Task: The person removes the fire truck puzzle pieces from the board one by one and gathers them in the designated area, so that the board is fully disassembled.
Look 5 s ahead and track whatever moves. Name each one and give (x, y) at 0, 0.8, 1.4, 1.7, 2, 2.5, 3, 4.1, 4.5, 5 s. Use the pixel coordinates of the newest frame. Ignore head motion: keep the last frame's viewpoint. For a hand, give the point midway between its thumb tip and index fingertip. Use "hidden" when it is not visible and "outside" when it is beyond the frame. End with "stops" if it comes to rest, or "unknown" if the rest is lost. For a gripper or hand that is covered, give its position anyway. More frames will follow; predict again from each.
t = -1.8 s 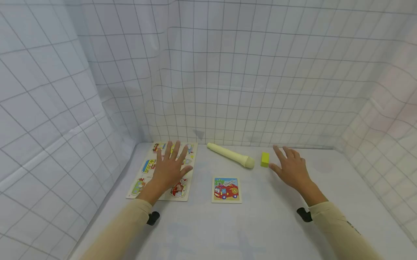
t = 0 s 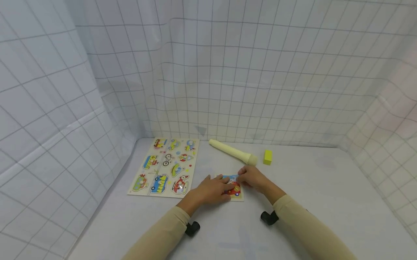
blue sky corner puzzle piece with red tab: (235, 178) (262, 177) (278, 176) stops
red puzzle piece with yellow hose reel: (237, 188) (237, 188) (237, 188) (237, 188) (237, 188) (237, 188) (236, 188) (245, 182) (277, 181) (283, 187)
right hand: (230, 178) (256, 173) (272, 173) (272, 172) (257, 172) (233, 182) (232, 185) (241, 179) (271, 178) (278, 184)

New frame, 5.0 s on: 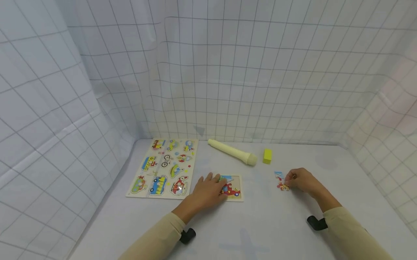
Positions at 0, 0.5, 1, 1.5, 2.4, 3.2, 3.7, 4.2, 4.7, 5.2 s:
corner puzzle piece with rear wheel: (237, 196) (237, 196) (237, 196) (237, 195) (236, 195) (283, 193) (288, 198) stops
right hand: (278, 183) (264, 178) (233, 191) (231, 193) (232, 192) (278, 190) (281, 195) (277, 190) (235, 178) (226, 179)

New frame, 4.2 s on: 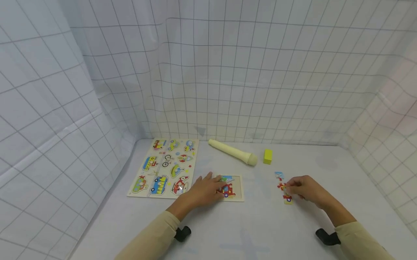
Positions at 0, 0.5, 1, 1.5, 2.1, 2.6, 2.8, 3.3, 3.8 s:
blue and green puzzle piece with ladder: (229, 178) (229, 178) (229, 178) (228, 178) (249, 176) (267, 173) stops
right hand: (278, 190) (235, 178) (226, 179) (226, 179) (247, 175) (264, 172) (264, 173) (263, 172) (233, 180)

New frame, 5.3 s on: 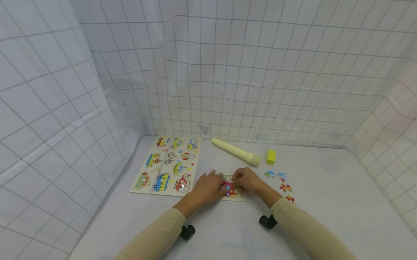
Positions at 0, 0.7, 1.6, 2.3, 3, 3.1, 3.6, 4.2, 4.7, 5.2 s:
red and blue truck body puzzle piece: (230, 186) (230, 185) (274, 185) stops
red edge puzzle piece with wheel: (231, 195) (231, 195) (231, 195) (231, 195) (231, 195) (231, 195) (229, 194) (229, 194) (230, 193) (265, 189)
right hand: (226, 183) (226, 180) (268, 181) (262, 179) (228, 189) (227, 191) (226, 192) (225, 192) (226, 190) (260, 185)

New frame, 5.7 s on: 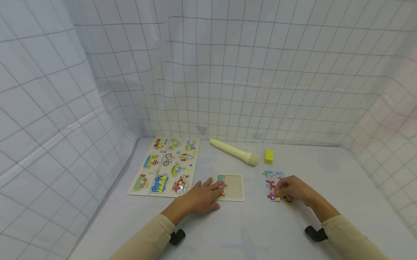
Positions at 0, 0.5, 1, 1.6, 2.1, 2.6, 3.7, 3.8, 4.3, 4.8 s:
corner puzzle piece with green tree: (221, 178) (221, 178) (221, 178) (221, 178) (220, 178) (220, 177) (220, 174) (221, 173) (230, 172) (261, 170)
right hand: (269, 193) (265, 189) (238, 180) (218, 178) (217, 178) (215, 175) (217, 172) (218, 171) (227, 170) (258, 168)

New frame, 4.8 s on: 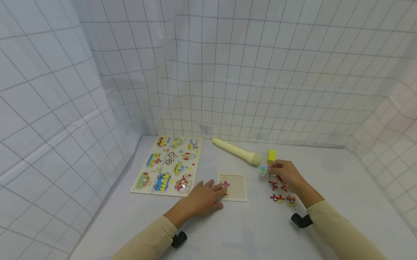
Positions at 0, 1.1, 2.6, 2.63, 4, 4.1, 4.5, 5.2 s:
red and white truck cab puzzle piece: (225, 185) (225, 185) (222, 187) (223, 187) (261, 183) (261, 183) (261, 183) hidden
left hand: (218, 197) (218, 198) (215, 200) (215, 200) (215, 201) (214, 201) (214, 200) (217, 186)
right hand: (260, 169) (253, 166) (220, 184) (220, 183) (256, 180) (256, 180) (255, 177) (234, 181)

